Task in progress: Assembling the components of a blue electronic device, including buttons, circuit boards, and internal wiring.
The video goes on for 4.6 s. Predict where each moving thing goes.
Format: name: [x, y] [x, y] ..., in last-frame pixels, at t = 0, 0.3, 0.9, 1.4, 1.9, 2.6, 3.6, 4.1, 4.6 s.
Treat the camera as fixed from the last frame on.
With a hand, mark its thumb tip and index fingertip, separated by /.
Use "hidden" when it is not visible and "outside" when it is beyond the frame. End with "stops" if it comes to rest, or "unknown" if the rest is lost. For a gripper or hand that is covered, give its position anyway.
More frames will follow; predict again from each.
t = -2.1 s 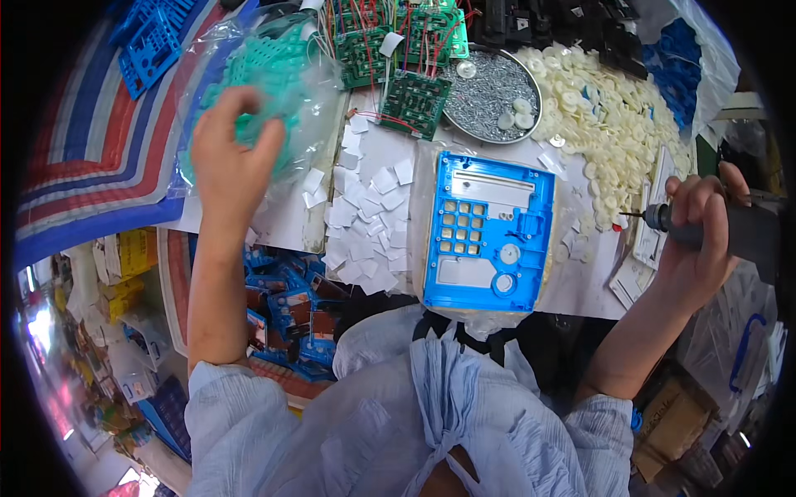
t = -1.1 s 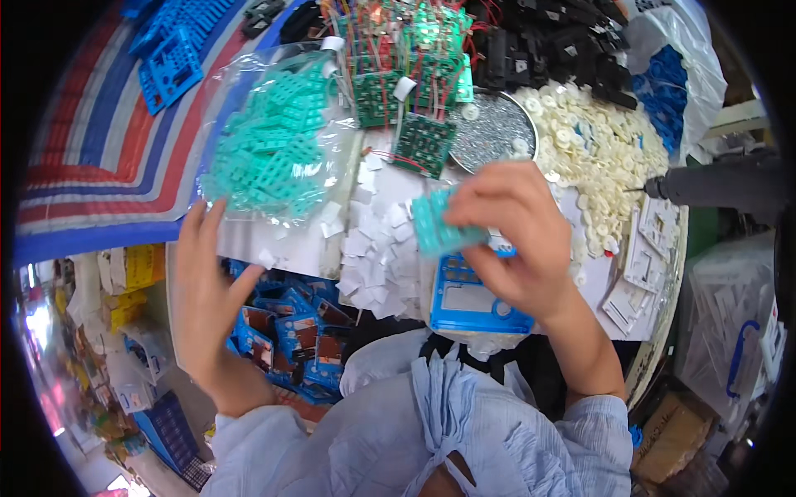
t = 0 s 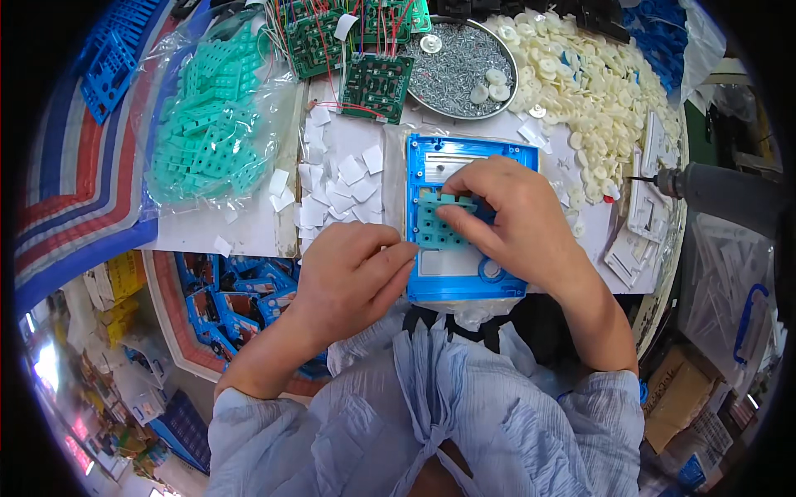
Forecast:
brown and green circuit board with wires: [376, 87] [376, 87] [376, 87] [301, 71] [230, 65] [298, 161] [305, 154] [317, 166] [316, 186]
left hand: [405, 267]/[414, 249] [407, 268]/[416, 252] [407, 264]/[415, 249] [403, 82]/[362, 82] [177, 98]/[212, 63] [243, 161]/[285, 127] [260, 162]/[302, 131] [247, 173]/[301, 127] [249, 199]/[292, 154]
right hand: [445, 213]/[457, 197] [447, 206]/[448, 168] [429, 312]/[425, 212] [465, 292]/[472, 212] [459, 258]/[459, 204] [421, 142]/[387, 96] [380, 183]/[376, 160] [362, 238]/[360, 205] [380, 155]/[366, 158]

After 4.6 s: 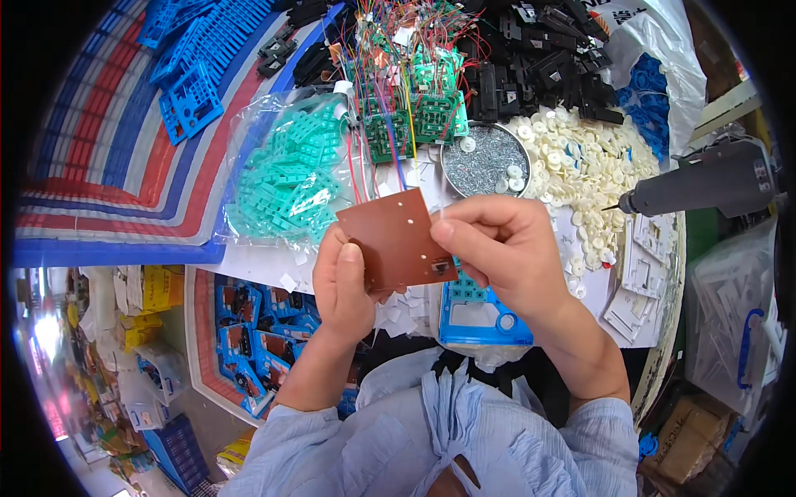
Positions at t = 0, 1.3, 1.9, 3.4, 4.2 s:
brown and green circuit board with wires: [396, 241] [488, 286] [473, 275] stops
left hand: [341, 243]/[372, 219] [442, 360]/[445, 301] [442, 392]/[462, 333] [438, 334]/[462, 305] [440, 331]/[462, 304]
right hand: [436, 227]/[426, 228] [496, 287]/[493, 264] [477, 270]/[481, 245] [491, 359]/[488, 305] [500, 334]/[493, 300]

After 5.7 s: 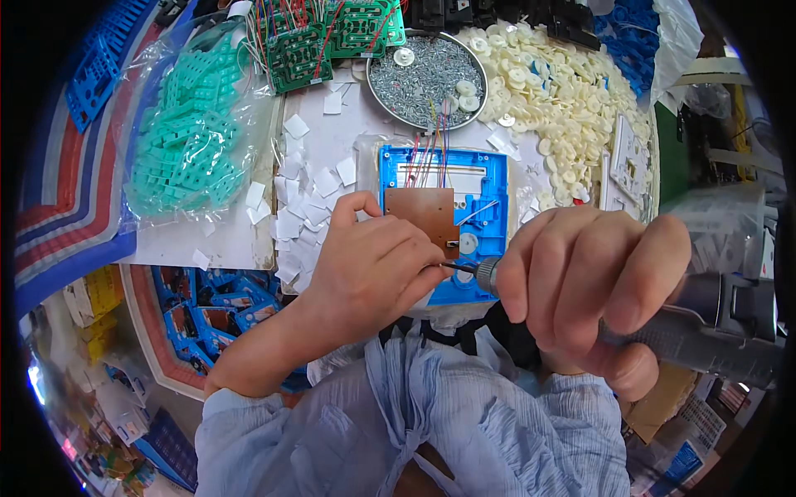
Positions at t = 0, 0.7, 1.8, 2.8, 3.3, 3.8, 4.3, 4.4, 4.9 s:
gray electric screwdriver: [653, 318] [648, 309] [599, 238] [627, 360] [626, 296] [566, 317] [612, 319] [627, 320] [587, 312]
left hand: [436, 272]/[430, 265] [427, 282]/[430, 274] [411, 261]/[413, 255] [437, 304]/[433, 292] [408, 86]/[399, 85] [424, 84]/[414, 87] [428, 163]/[433, 147] [409, 249]/[417, 236] [399, 266]/[396, 249]
right hand: [605, 417]/[626, 317] [594, 375]/[609, 281] [472, 229]/[501, 191] [569, 447]/[569, 381] [567, 355]/[563, 264] [439, 347]/[469, 296] [541, 396]/[542, 318] [556, 421]/[566, 327] [482, 395]/[493, 290]

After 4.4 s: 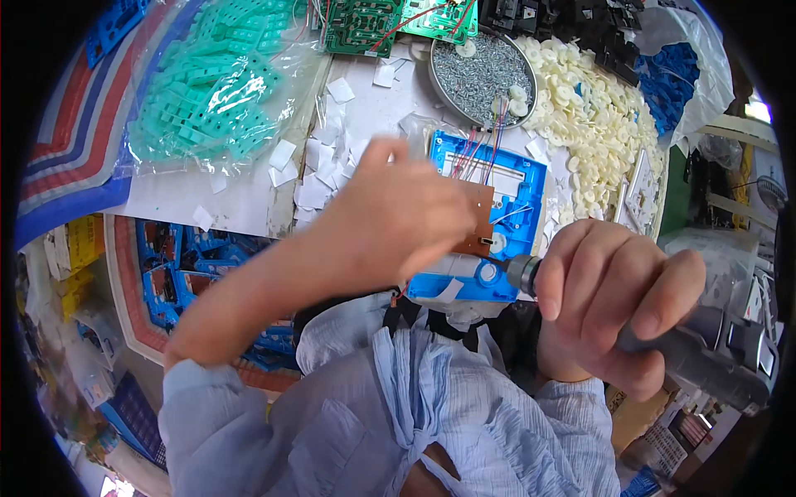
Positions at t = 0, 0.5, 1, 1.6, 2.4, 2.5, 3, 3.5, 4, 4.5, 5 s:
gray electric screwdriver: [659, 329] [639, 318] [607, 241] [742, 226] stops
left hand: [441, 239]/[454, 227] [426, 255]/[431, 237] [423, 270]/[426, 248] [446, 292]/[445, 283] [437, 253]/[441, 242] [435, 254]/[437, 243] [424, 250]/[428, 243] [426, 249]/[432, 241] [426, 250]/[431, 242] [419, 249]/[434, 239] [421, 251]/[431, 245]
right hand: [626, 406]/[636, 328] [593, 382]/[594, 290] [458, 234]/[502, 200] [562, 326]/[652, 267] [474, 245]/[482, 240] [471, 247]/[479, 242] stops

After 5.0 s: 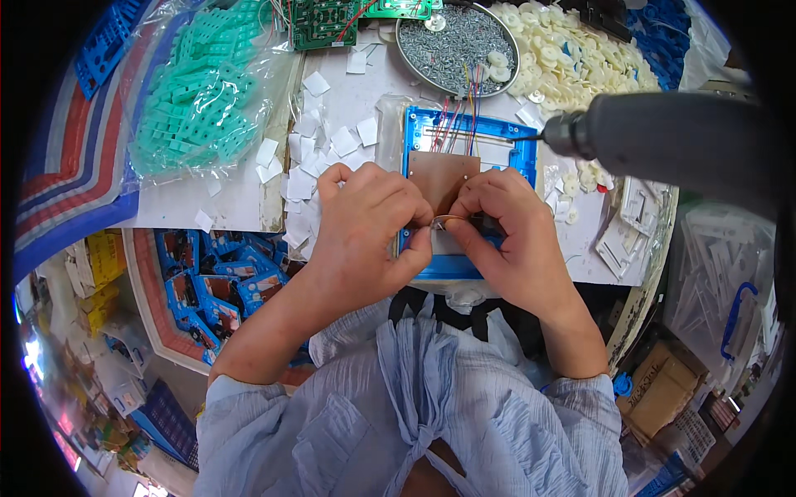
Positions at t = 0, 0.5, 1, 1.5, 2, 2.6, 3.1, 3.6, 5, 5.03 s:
left hand: [412, 233]/[418, 225] [418, 237]/[420, 226] [410, 227]/[419, 221] [413, 229]/[419, 223] [436, 240]/[443, 231] [438, 244]/[449, 232] [445, 247]/[451, 236] [436, 248]/[440, 238] [423, 248]/[421, 242] [423, 248]/[421, 241]
right hand: [457, 226]/[463, 218] [454, 225]/[463, 219] [455, 226]/[463, 219] [454, 226]/[462, 217] [463, 247]/[465, 226] [469, 244]/[467, 224] [469, 240]/[467, 230] [469, 243]/[466, 233] [460, 266]/[442, 241] [460, 267]/[441, 241]

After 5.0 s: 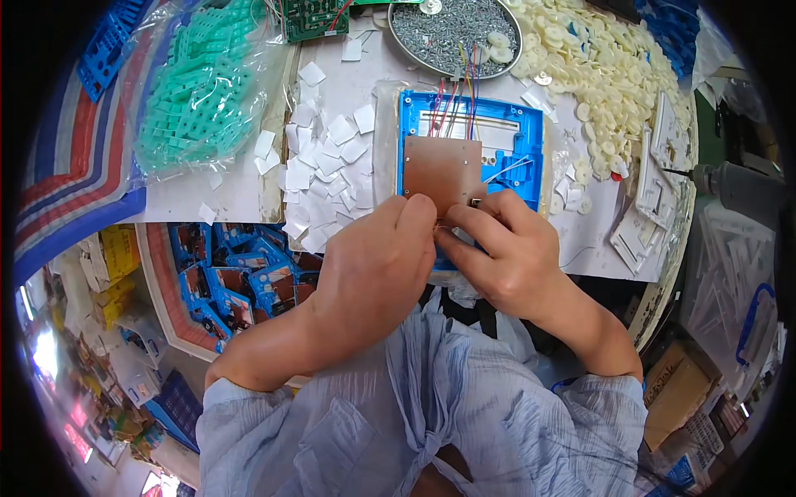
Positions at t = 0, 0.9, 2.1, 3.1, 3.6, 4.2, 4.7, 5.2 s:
left hand: [424, 237]/[420, 231] [419, 232]/[414, 226] [414, 223]/[415, 220] [456, 283]/[473, 267] [455, 280]/[462, 269] [451, 277]/[454, 272] [446, 276]/[469, 268] [451, 285]/[498, 274]
right hand: [464, 258]/[443, 230] [472, 270]/[454, 222] [455, 284]/[432, 228] [503, 280]/[505, 263] [507, 281]/[509, 265] [509, 280]/[512, 264] [496, 281]/[499, 266] [512, 274]/[507, 260]

